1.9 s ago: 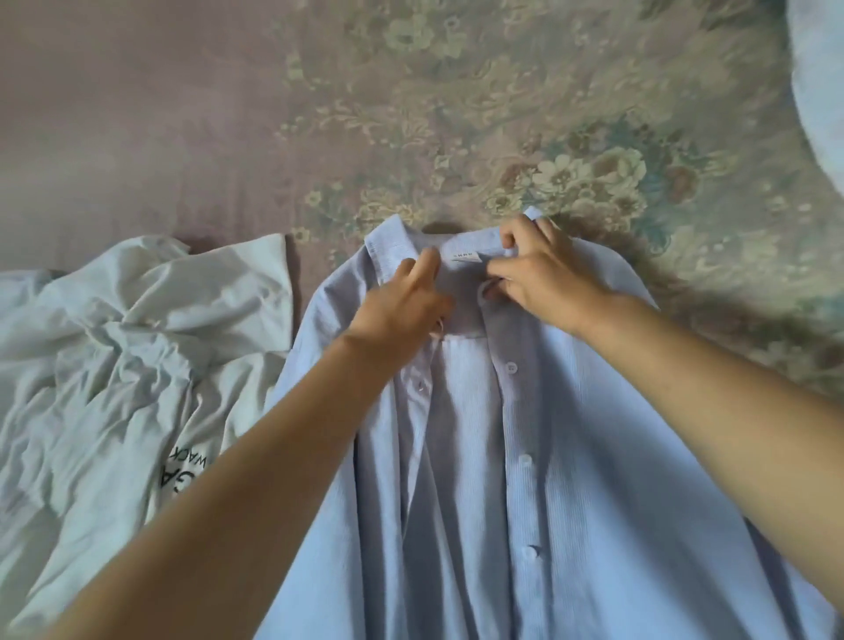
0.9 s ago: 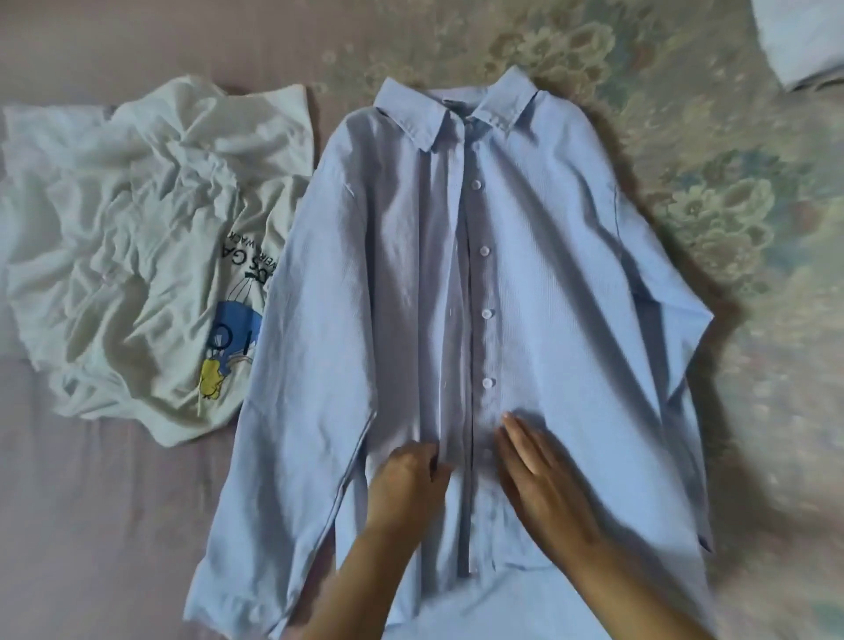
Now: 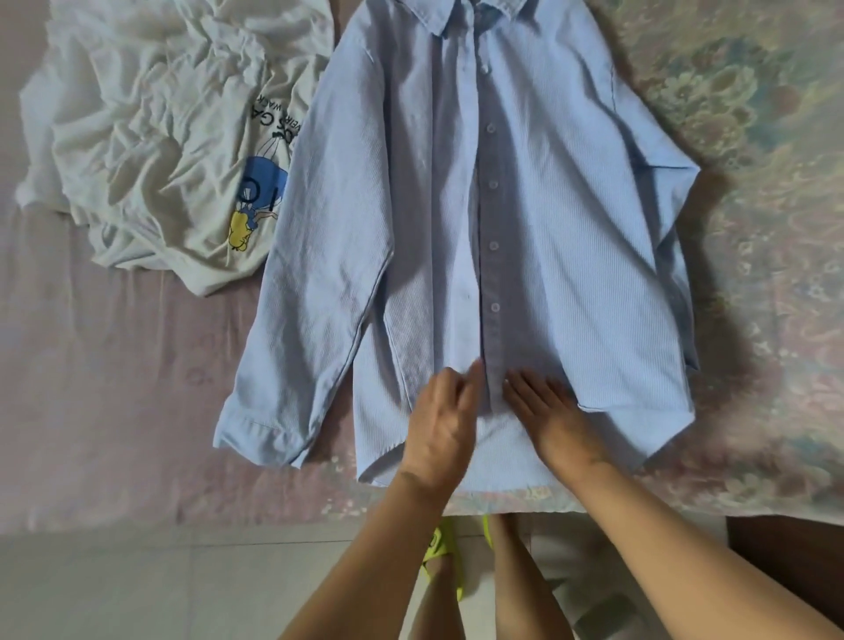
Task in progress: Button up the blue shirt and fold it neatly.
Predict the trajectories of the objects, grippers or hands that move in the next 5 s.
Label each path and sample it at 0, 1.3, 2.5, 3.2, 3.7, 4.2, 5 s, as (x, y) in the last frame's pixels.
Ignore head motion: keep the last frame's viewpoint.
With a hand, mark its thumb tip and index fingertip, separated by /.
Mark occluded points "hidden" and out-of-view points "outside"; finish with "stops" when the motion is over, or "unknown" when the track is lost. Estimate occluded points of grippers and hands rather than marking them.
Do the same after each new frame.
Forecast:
light blue button-up shirt: (477, 231) (487, 232) (484, 232) (486, 248) (481, 250) stops
left hand: (454, 397)/(475, 358) (351, 400)/(379, 372) (300, 452)/(343, 396) (425, 467)/(433, 423) (453, 463)/(457, 422) (469, 442)/(462, 443) (462, 403)/(463, 409)
right hand: (533, 410)/(510, 377) (640, 399)/(616, 353) (698, 425)/(713, 410) (540, 448)/(516, 409) (503, 461)/(491, 436) (507, 417)/(504, 393) (498, 364)/(500, 371)

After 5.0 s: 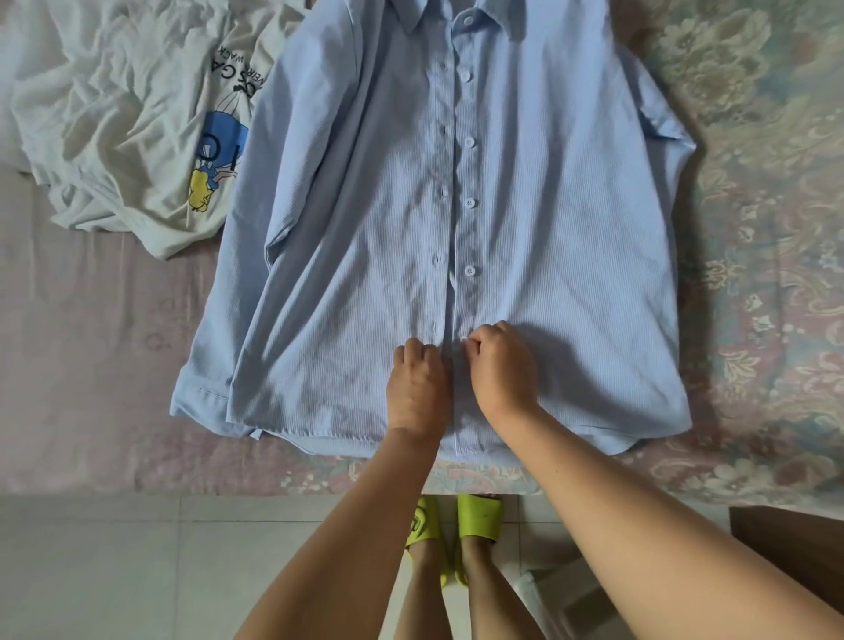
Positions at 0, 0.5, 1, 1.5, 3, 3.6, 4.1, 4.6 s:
left hand: (432, 376)/(432, 382) (432, 332)/(431, 333) (442, 334)/(442, 336) (445, 337)/(447, 351) (445, 331)/(447, 338) (449, 255)/(453, 270) (442, 259)/(451, 273) (449, 259)/(455, 282)
right hand: (471, 336)/(474, 343) (471, 333)/(469, 343) (462, 330)/(459, 349) (463, 329)/(453, 341) (462, 331)/(452, 348) (488, 265)/(480, 260) (468, 266)/(467, 276) (467, 265)/(467, 273)

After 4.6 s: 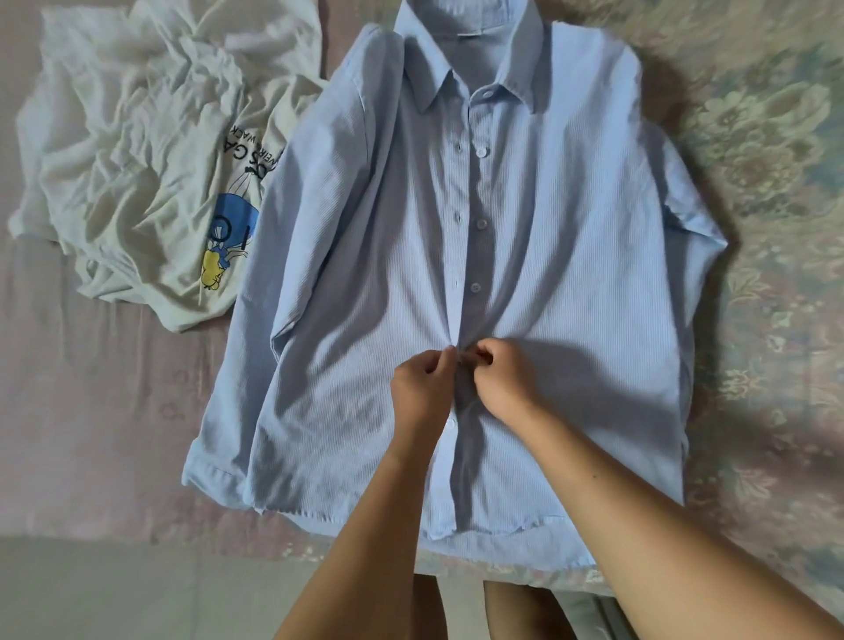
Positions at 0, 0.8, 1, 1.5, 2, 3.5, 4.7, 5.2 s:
left hand: (452, 352)/(457, 378) (453, 355)/(457, 363) (450, 354)/(455, 364) (453, 351)/(455, 360) (466, 289)/(452, 281) (463, 290)/(466, 294) (458, 289)/(467, 285) (452, 242)/(452, 254)
right hand: (472, 354)/(469, 369) (473, 347)/(462, 367) (466, 349)/(470, 363) (475, 350)/(474, 360) (481, 285)/(479, 284) (475, 279)/(467, 294) (481, 279)/(480, 284) (494, 251)/(487, 253)

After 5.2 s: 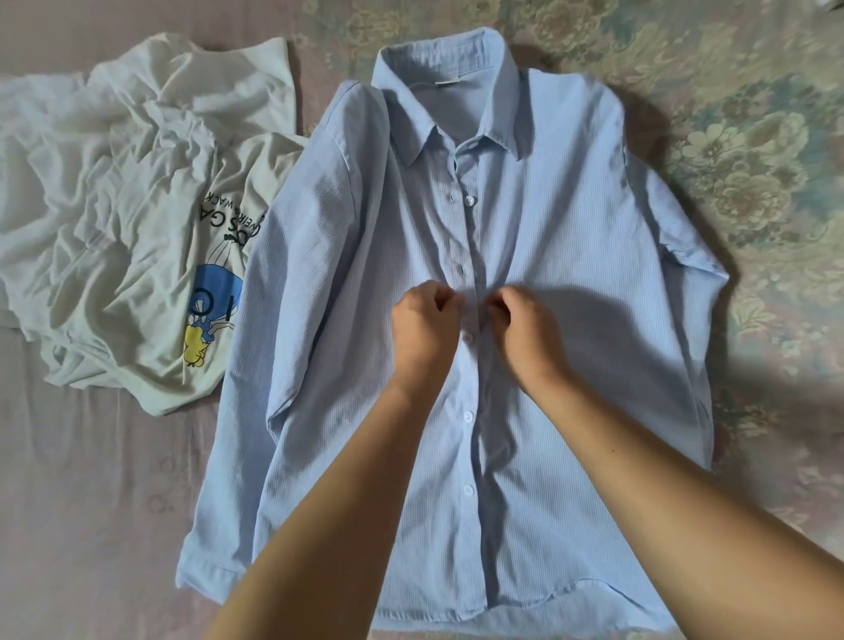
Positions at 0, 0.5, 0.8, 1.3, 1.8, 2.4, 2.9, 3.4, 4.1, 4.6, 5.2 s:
left hand: (452, 298)/(452, 310) (464, 276)/(452, 277) (452, 266)/(455, 274) (458, 266)/(465, 281) (462, 271)/(464, 280) (457, 267)/(461, 273) (454, 189)/(442, 199) (452, 199)/(448, 208) (454, 193)/(460, 195) (452, 178)/(460, 203) (468, 197)/(459, 198)
right hand: (495, 303)/(487, 304) (476, 268)/(473, 273) (481, 267)/(476, 280) (480, 263)/(486, 277) (467, 264)/(464, 279) (472, 260)/(474, 275) (486, 193)/(476, 189) (483, 196)/(483, 206) (471, 194)/(480, 210) (466, 195)/(471, 215) (470, 183)/(475, 210)

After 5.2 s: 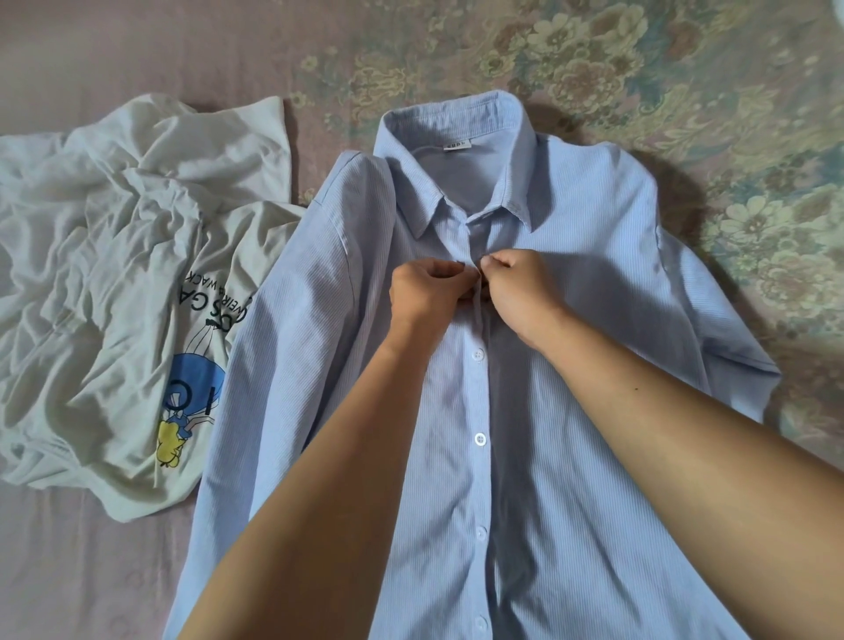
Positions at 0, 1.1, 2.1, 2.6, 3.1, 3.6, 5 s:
light blue button-up shirt: (481, 451) (481, 448) (481, 428) stops
left hand: (479, 274)/(470, 276) (452, 241)/(451, 250) (451, 213)/(454, 237) (451, 218)/(459, 233) (454, 214)/(463, 213) (440, 232)/(450, 241) (450, 219)/(465, 215)
right hand: (482, 258)/(488, 289) (497, 247)/(486, 245) (463, 183)/(490, 203) (474, 180)/(484, 197) (468, 181)/(476, 197) (470, 219)/(462, 202) (459, 210)/(465, 207)

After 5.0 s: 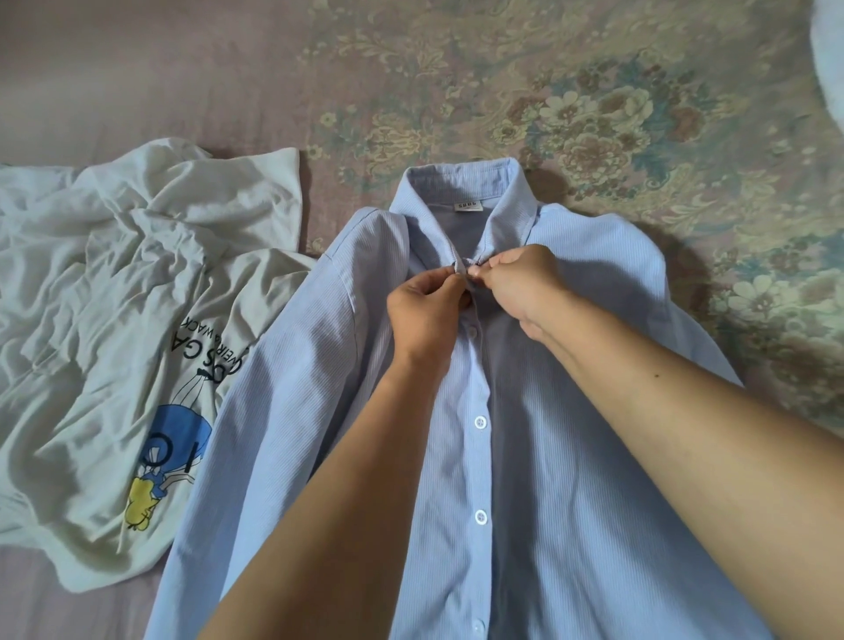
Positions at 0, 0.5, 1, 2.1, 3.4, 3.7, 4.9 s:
light blue button-up shirt: (483, 505) (482, 505) (483, 504) (486, 488) (494, 425) (491, 426) (477, 515)
left hand: (459, 280)/(474, 278) (470, 272)/(472, 275) (468, 275)/(474, 278) (470, 243)/(471, 256) (396, 160)/(375, 159) (383, 174)/(375, 169) (595, 561)/(576, 479)
right hand: (467, 270)/(475, 270) (474, 254)/(487, 285) (475, 257)/(481, 286) (492, 236)/(489, 265) (547, 135)/(576, 139) (525, 173)/(558, 152) (752, 536)/(763, 546)

